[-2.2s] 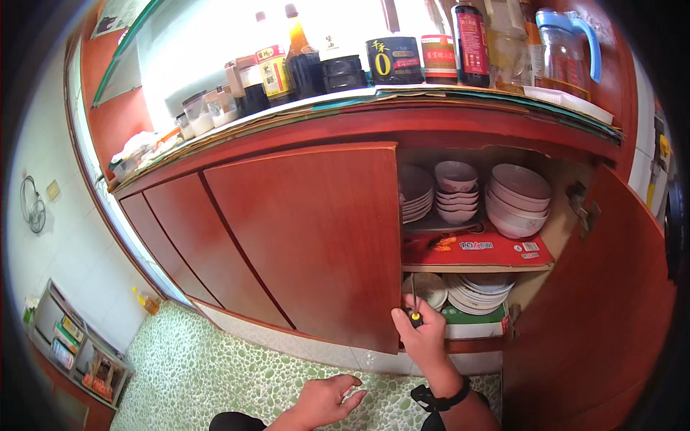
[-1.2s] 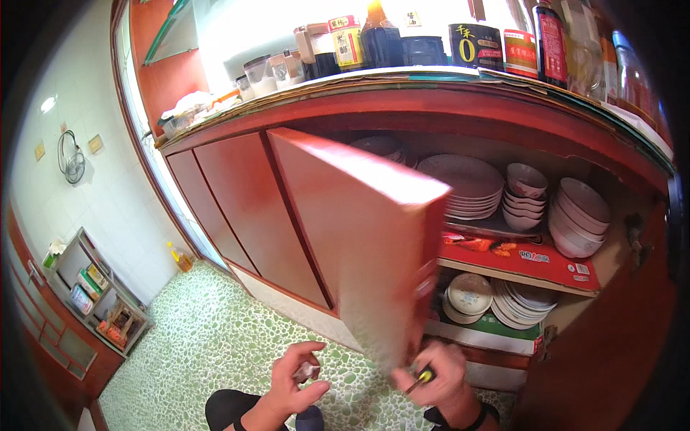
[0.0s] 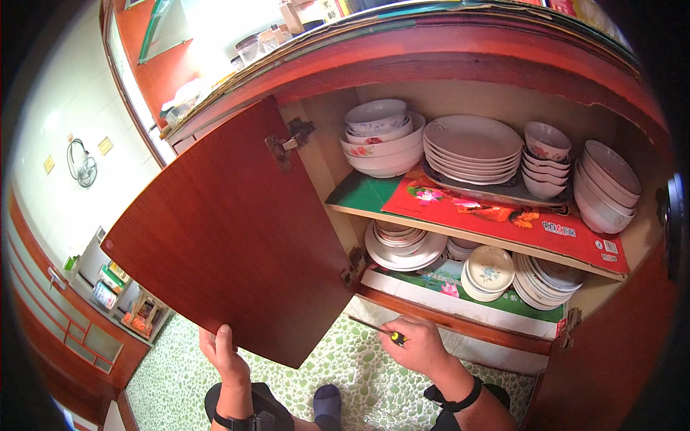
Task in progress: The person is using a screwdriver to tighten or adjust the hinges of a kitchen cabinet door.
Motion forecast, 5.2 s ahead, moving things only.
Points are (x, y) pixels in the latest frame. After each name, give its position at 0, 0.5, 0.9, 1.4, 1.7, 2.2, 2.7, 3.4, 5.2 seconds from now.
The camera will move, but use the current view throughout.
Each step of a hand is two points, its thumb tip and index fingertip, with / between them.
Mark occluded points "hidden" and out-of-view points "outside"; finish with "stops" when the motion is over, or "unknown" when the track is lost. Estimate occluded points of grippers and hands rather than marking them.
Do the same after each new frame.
yellow and black screwdriver: (384, 332) (387, 330) (386, 330) (387, 332) (386, 333) (385, 332) (387, 333) (435, 355) (506, 361)
red-brown wooden cabinet door: (239, 237) (238, 238) (240, 237) (238, 240) (238, 237) (236, 238) (235, 250) (364, 219) (480, 190)
left hand: (221, 323)/(221, 310) (231, 332)/(234, 320) (219, 320)/(222, 311) (230, 332)/(229, 318) (223, 322)/(226, 310) (225, 327)/(222, 312) (277, 368)/(250, 332) (389, 361)/(388, 351) (400, 319)/(399, 320)
right hand: (382, 335)/(385, 333) (385, 333)/(390, 332) (384, 334)/(389, 332) (385, 336)/(390, 334) (385, 338)/(390, 335) (386, 337)/(391, 335) (382, 336)/(385, 335) (405, 348)/(418, 330) (481, 346)/(498, 334)

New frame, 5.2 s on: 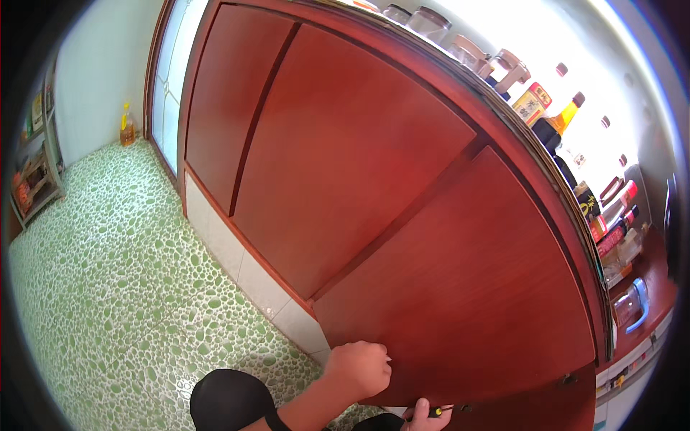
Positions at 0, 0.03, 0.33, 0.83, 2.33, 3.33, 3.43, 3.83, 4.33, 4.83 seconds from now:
yellow and black screwdriver: (440, 411) (438, 412) (418, 419) (327, 429) (460, 298) (458, 242) (459, 243) (464, 244) (478, 225) (479, 224)
red-brown wooden cabinet door: (469, 289) (471, 290) (452, 297) (315, 282) (281, 226) (262, 219) (261, 217) (263, 220) (275, 218) (284, 225)
left hand: (384, 365)/(375, 364) (382, 365)/(374, 363) (359, 335)/(354, 335) (265, 408)/(240, 338) (227, 364)/(190, 275) (207, 363)/(193, 274) (203, 362)/(188, 272) (211, 362)/(190, 273) (226, 369)/(194, 279) (240, 371)/(202, 278)
right hand: (421, 396)/(435, 391) (418, 398)/(432, 393) (393, 405)/(404, 402) (308, 420)/(332, 412) (456, 313)/(460, 296) (457, 256)/(457, 239) (457, 256)/(459, 240) (463, 256)/(465, 241) (483, 244)/(471, 242) (481, 248)/(483, 245)

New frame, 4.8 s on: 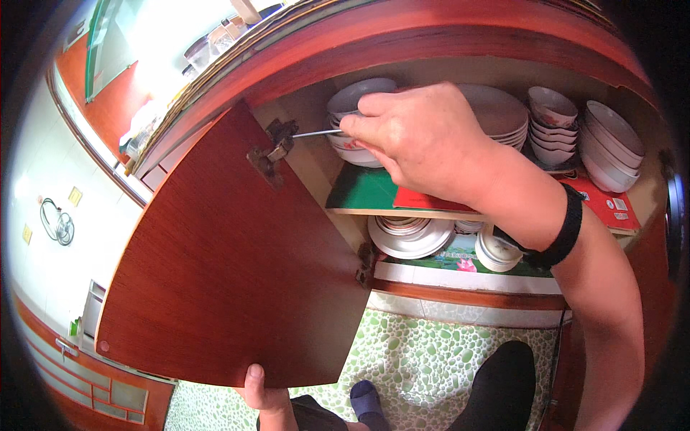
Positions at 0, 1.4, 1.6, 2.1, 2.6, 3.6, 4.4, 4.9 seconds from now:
yellow and black screwdriver: (339, 131) (354, 140) (356, 136) (361, 133) (363, 124) (363, 125) (425, 279) (410, 276)
red-brown wooden cabinet door: (239, 269) hidden (238, 270) (239, 271) (237, 270) (238, 272) (240, 269) (249, 281)
right hand: (374, 143)/(375, 137) (377, 150)/(358, 137) (372, 141)/(356, 118) (377, 130)/(379, 111) (386, 128)/(384, 103) (381, 112)/(390, 108) (438, 279)/(441, 273) (420, 278)/(421, 274)

